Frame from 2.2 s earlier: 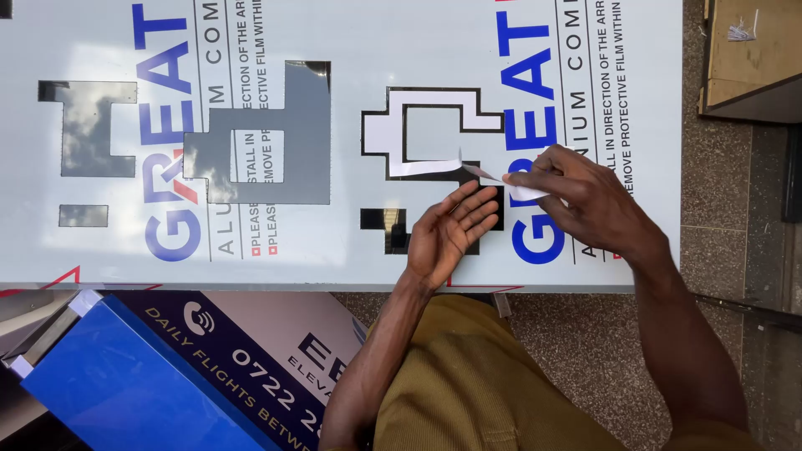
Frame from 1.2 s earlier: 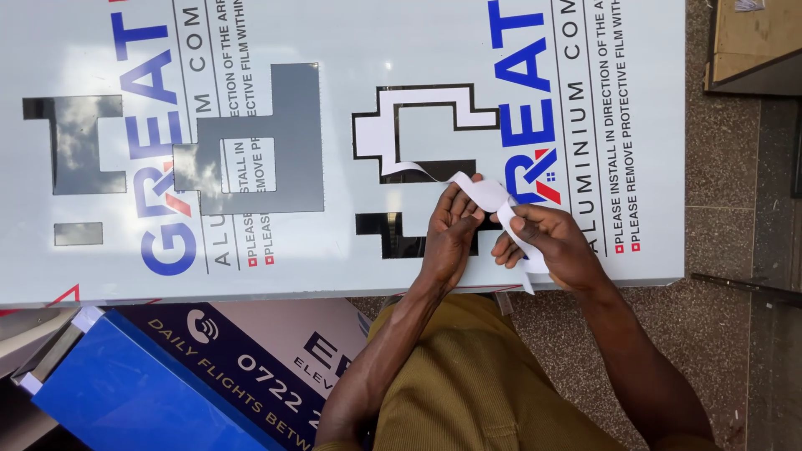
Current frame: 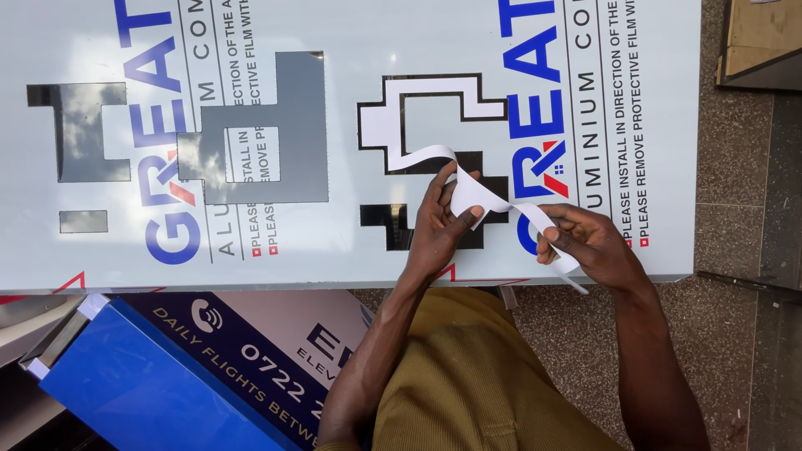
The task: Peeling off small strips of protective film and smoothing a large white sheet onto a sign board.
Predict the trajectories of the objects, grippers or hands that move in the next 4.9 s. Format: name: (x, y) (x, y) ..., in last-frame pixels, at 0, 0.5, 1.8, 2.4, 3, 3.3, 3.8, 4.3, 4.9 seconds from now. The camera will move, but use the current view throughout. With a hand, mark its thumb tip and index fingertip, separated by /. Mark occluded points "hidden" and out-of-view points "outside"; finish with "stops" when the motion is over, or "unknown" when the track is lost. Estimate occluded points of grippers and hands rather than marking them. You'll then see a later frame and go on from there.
white S-shaped vinyl cutout: (441, 153) (442, 154) (441, 174) (435, 156) (434, 162) (438, 161) stops
left hand: (481, 211)/(456, 165) (471, 201)/(460, 162) (468, 188)/(478, 167) (389, 183)/(397, 153) (413, 206)/(403, 154) (419, 204)/(396, 156) (437, 199)/(399, 157) (430, 196)/(397, 158) (450, 204)/(414, 163)
right hand: (546, 233)/(533, 211) (577, 201)/(573, 185) (511, 206)/(512, 178) (507, 183)/(513, 189) (493, 188)/(494, 192) (506, 183)/(508, 190) (506, 188)/(506, 197) (498, 195)/(499, 207) (506, 190)/(506, 203)

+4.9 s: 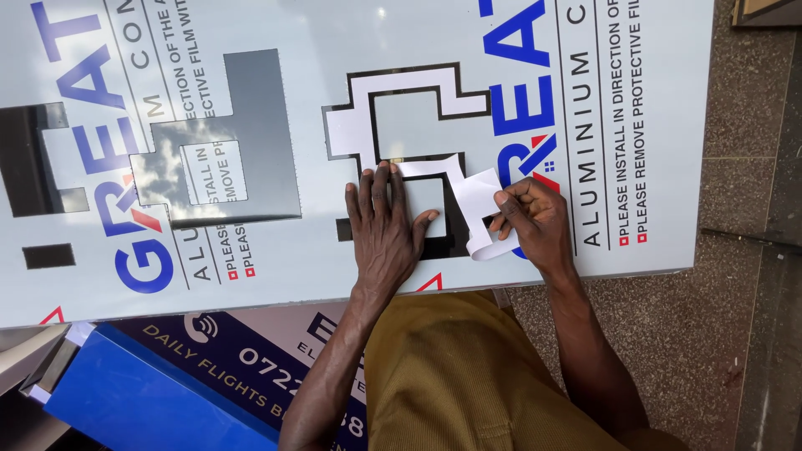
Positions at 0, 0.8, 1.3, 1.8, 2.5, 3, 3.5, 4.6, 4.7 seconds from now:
left hand: (438, 210)/(397, 167) (476, 214)/(453, 165) (459, 204)/(438, 161) (463, 198)/(457, 152) (454, 226)/(446, 203) (464, 233)/(433, 207) (465, 253)/(448, 222) (433, 270)/(442, 244) (432, 271)/(443, 250)
right hand: (498, 195)/(499, 207) (489, 201)/(490, 209) (491, 206)/(492, 211) (488, 209)/(488, 212) (512, 226)/(496, 202) (552, 227)/(528, 228) (485, 229)/(485, 202) (491, 210)/(477, 214) (490, 211)/(476, 215)

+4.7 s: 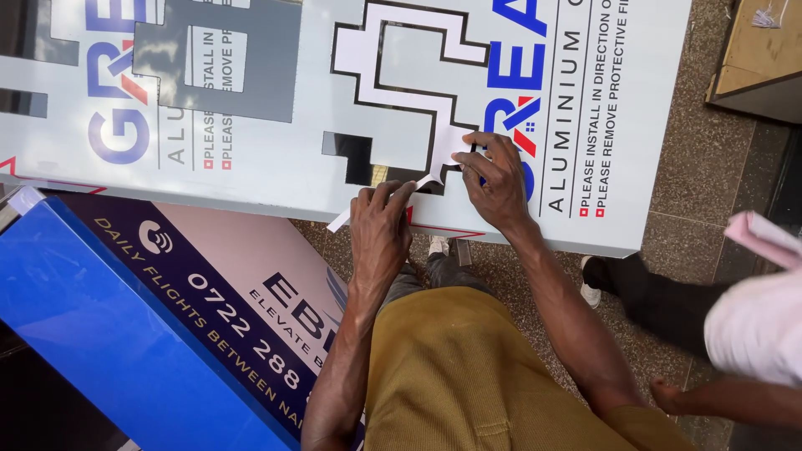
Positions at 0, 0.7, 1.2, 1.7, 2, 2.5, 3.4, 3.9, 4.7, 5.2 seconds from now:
left hand: (402, 208)/(416, 187) (424, 184)/(436, 180) (432, 184)/(433, 185) (433, 182)/(432, 184) (431, 183)/(430, 182) (431, 183)/(427, 186) (425, 204)/(426, 183) (387, 203)/(389, 199) (392, 196)/(390, 178) (364, 173)/(360, 171)
right hand: (467, 163)/(453, 163) (469, 162)/(455, 161) (493, 164)/(472, 154) (469, 147)/(461, 123) (446, 154)/(431, 107) (455, 190)/(462, 132) (432, 210)/(425, 160) (434, 192)/(425, 167) (408, 195)/(399, 177) (434, 169)/(420, 161)

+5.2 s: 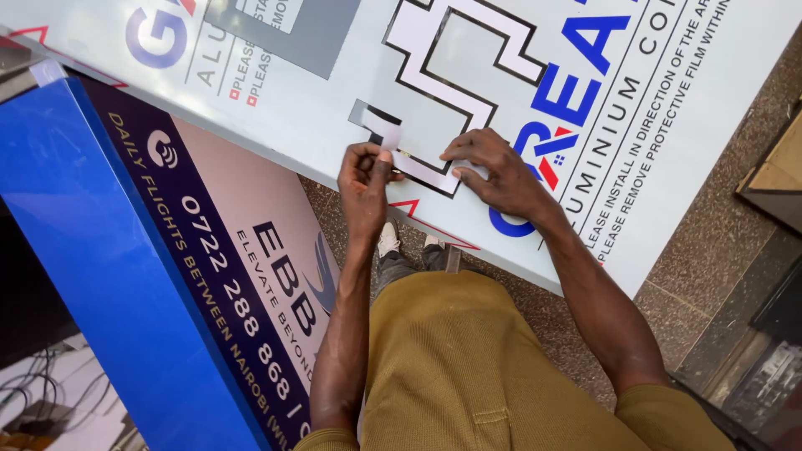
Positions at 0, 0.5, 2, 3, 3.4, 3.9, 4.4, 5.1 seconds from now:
left hand: (385, 153)/(382, 150) (386, 145)/(383, 147) (394, 141)/(379, 135) (384, 148)/(373, 127) (387, 150)/(376, 129) (386, 150)/(378, 134) (384, 151)/(379, 138) (385, 151)/(385, 141)
right hand: (454, 171)/(443, 159) (464, 164)/(454, 161) (455, 180)/(456, 180) (454, 189)/(450, 191) (457, 189)/(451, 194) (460, 212)/(447, 198) (425, 214)/(445, 176) (439, 189)/(449, 176)

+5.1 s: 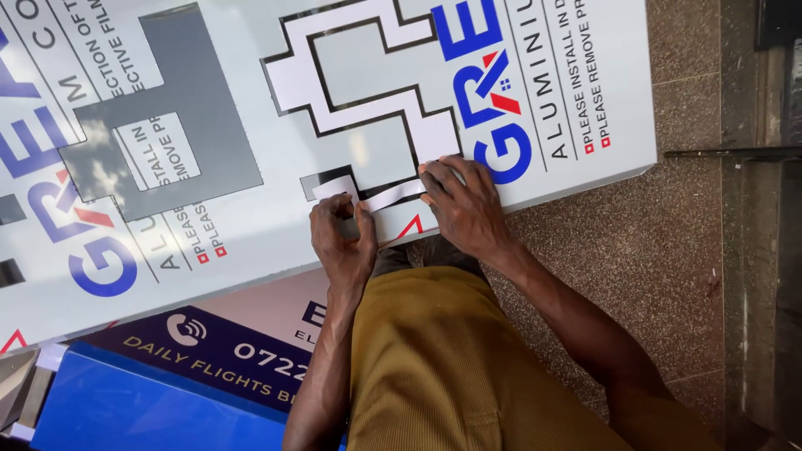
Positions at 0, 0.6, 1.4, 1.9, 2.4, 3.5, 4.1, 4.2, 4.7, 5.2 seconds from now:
left hand: (356, 204)/(349, 198) (353, 201)/(342, 197) (354, 202)/(346, 199) (358, 196)/(342, 196) (355, 197)/(334, 193) (353, 203)/(342, 198) (355, 203)/(344, 195) (356, 203)/(344, 194) (354, 203)/(339, 190) (341, 200)/(332, 194)
right hand: (422, 192)/(421, 174) (432, 196)/(430, 164) (432, 184)/(424, 165) (435, 193)/(426, 174) (444, 191)/(433, 178) (438, 190)/(432, 174) (440, 190)/(432, 174) (436, 193)/(428, 175) (406, 231)/(402, 180) (398, 231)/(384, 189)

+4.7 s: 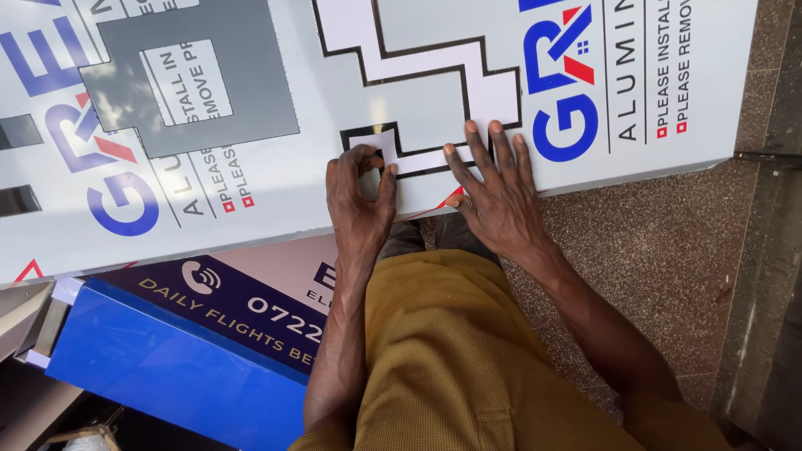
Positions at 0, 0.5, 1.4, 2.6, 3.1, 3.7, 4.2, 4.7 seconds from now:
left hand: (391, 165)/(377, 150) (377, 161)/(369, 153) (357, 165)/(359, 154) (366, 174)/(351, 148) (356, 158)/(340, 139) (353, 160)/(345, 140) (355, 159)/(350, 140) (352, 145)/(359, 146)
right hand: (441, 202)/(443, 147) (432, 202)/(423, 154) (409, 199)/(399, 165) (402, 178)/(400, 133) (379, 133)/(372, 131) (375, 142)/(360, 149) (372, 151)/(354, 132) (373, 142)/(360, 123)

